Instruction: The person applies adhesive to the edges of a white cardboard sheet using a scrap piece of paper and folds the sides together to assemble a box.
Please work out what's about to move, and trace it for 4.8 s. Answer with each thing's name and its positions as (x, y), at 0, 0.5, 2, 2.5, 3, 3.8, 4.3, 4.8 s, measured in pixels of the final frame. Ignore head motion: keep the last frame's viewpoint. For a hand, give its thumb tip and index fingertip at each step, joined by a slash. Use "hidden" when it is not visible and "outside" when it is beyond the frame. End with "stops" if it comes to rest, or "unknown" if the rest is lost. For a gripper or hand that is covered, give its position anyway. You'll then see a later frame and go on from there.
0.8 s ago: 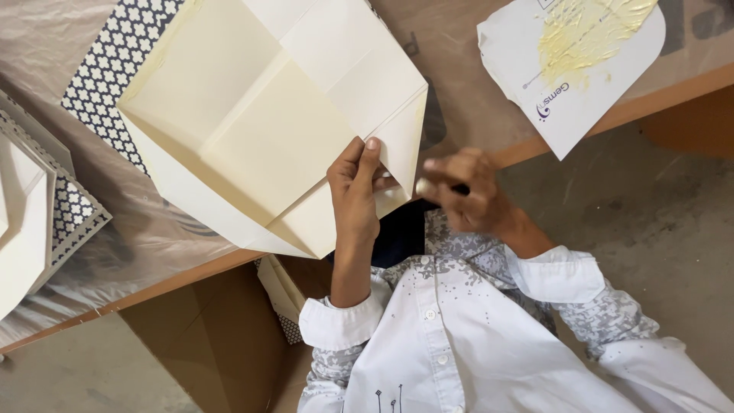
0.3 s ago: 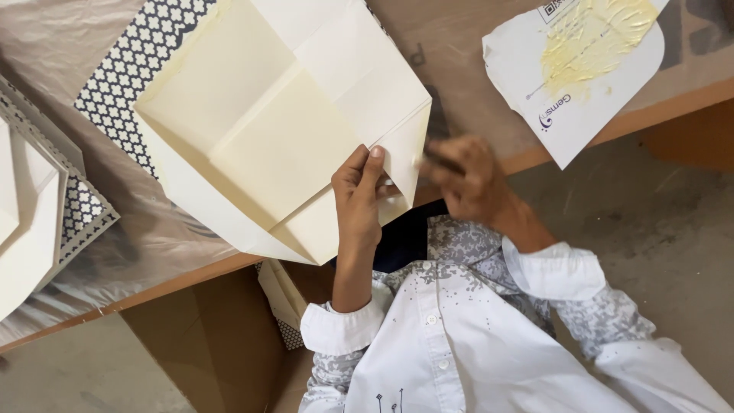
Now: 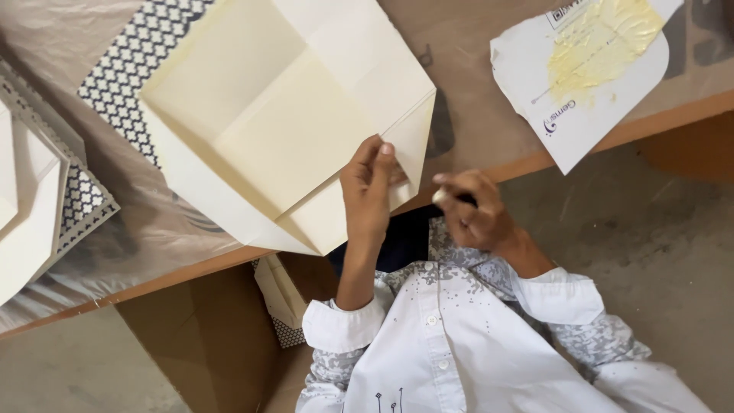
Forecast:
cream folded cardboard box blank: (287, 128) (301, 121) (319, 98) (316, 100) (318, 100) (318, 100) (322, 98) (319, 93)
left hand: (387, 148)/(393, 142) (247, 203)/(218, 196) (239, 152)/(205, 158) (238, 152)/(205, 159) (239, 149)/(206, 155) (236, 149)/(204, 156) (240, 146)/(207, 154) (225, 167)/(179, 155)
right hand: (443, 202)/(434, 200) (493, 138)/(521, 112) (364, 232)/(345, 221) (355, 236)/(334, 217) (362, 232)/(340, 218) (356, 245)/(334, 223) (378, 236)/(365, 210) (439, 132)/(482, 77)

